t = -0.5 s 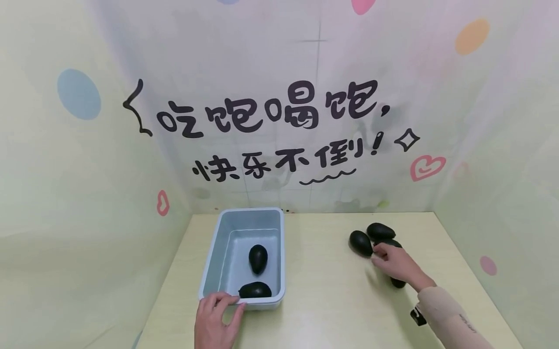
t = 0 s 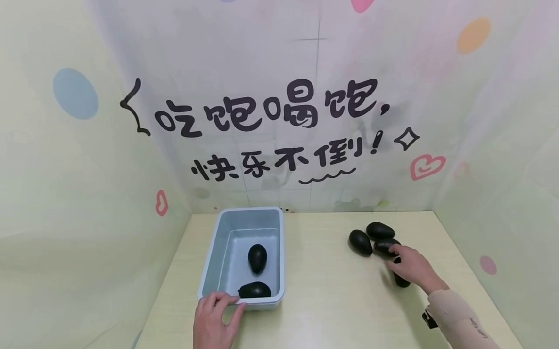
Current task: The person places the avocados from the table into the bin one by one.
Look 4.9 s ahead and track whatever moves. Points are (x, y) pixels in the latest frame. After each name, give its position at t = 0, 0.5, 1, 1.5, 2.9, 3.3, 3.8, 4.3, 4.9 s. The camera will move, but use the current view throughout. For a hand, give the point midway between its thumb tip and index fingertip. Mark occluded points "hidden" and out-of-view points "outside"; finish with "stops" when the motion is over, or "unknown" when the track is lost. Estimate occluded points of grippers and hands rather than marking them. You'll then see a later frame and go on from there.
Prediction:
dark avocado: (400, 274) (400, 271) (401, 272) (402, 272) (391, 258) (390, 257) (385, 256) (379, 254) (371, 250)
right hand: (380, 257) (389, 260) (389, 263) (390, 263) (374, 249) (374, 249) (368, 248) (362, 246) (352, 241)

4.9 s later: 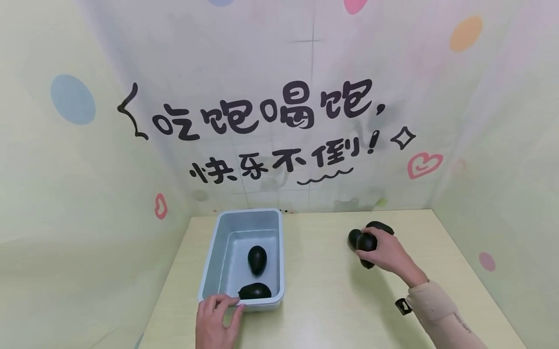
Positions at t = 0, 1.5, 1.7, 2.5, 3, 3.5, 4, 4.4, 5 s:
dark avocado: (368, 249) (340, 248) (336, 248) (319, 243) (306, 244) (293, 247) (279, 257) (268, 260) (251, 264)
right hand: (350, 241) (324, 240) (320, 240) (302, 236) (291, 238) (277, 242) (262, 251) (251, 256) (235, 261)

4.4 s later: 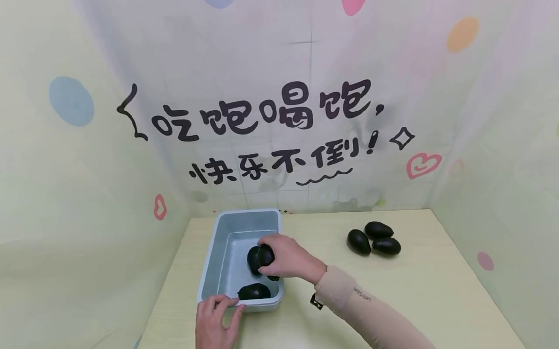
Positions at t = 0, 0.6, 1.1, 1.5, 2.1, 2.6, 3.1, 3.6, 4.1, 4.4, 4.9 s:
dark avocado: (267, 261) (251, 265) (241, 266) (234, 268) (232, 272) (242, 281) (237, 288) stops
right hand: (251, 256) (234, 261) (225, 263) (219, 265) (216, 267) (227, 264) (237, 256) (244, 246) (255, 237) (261, 234) (277, 233)

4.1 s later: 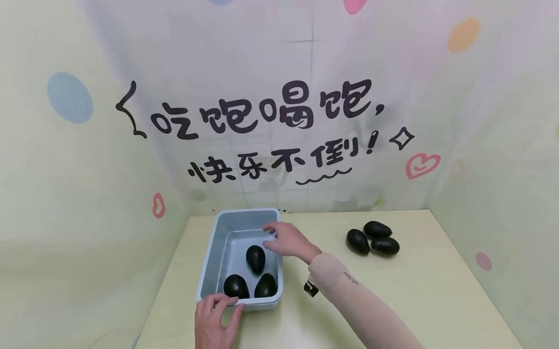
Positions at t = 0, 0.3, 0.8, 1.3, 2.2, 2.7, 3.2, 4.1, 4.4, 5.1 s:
right hand: (255, 237) (260, 234) (276, 233) (289, 241) (312, 240) (329, 229) (341, 231) stops

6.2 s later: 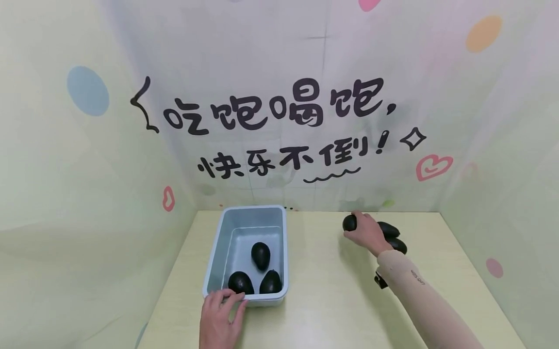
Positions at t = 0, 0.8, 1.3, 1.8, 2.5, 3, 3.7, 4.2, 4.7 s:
dark avocado: (352, 226) (335, 218) (323, 215) (315, 213) (300, 208) (289, 207) (275, 212) (269, 218) (265, 224)
right hand: (341, 222) (324, 214) (311, 212) (302, 210) (288, 205) (276, 203) (262, 208) (257, 213) (253, 219)

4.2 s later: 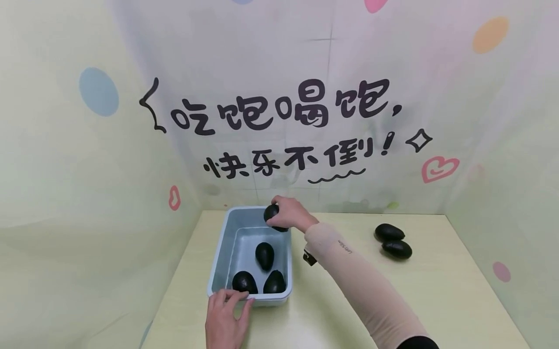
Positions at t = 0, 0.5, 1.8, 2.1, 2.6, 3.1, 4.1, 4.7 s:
dark avocado: (274, 217) (270, 223) (250, 242) stops
right hand: (261, 213) (257, 219) (272, 217) (280, 216) (294, 216) (307, 224) (331, 238) (344, 239)

